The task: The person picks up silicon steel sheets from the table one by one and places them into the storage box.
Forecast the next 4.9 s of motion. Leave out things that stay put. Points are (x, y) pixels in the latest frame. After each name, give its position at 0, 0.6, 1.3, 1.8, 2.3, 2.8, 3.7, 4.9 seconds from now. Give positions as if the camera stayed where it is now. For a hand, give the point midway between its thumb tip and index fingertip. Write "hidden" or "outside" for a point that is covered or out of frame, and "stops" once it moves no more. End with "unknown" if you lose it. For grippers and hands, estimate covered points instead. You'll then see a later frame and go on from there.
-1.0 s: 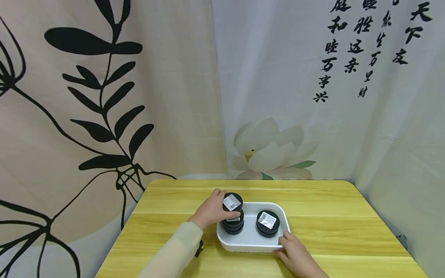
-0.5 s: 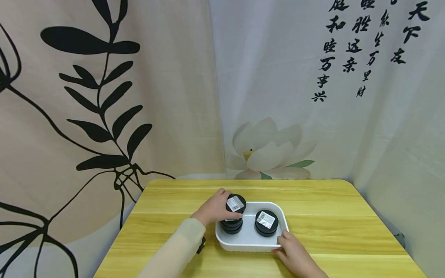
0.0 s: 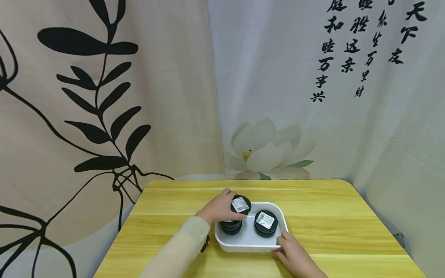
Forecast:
black round disc with white label: (241, 205) (246, 203) (253, 204) (258, 204) (262, 206) (264, 209) (268, 214) (267, 216)
left hand: (238, 205) (243, 204) (251, 204) (256, 205) (260, 208) (261, 211) (265, 216) (263, 218)

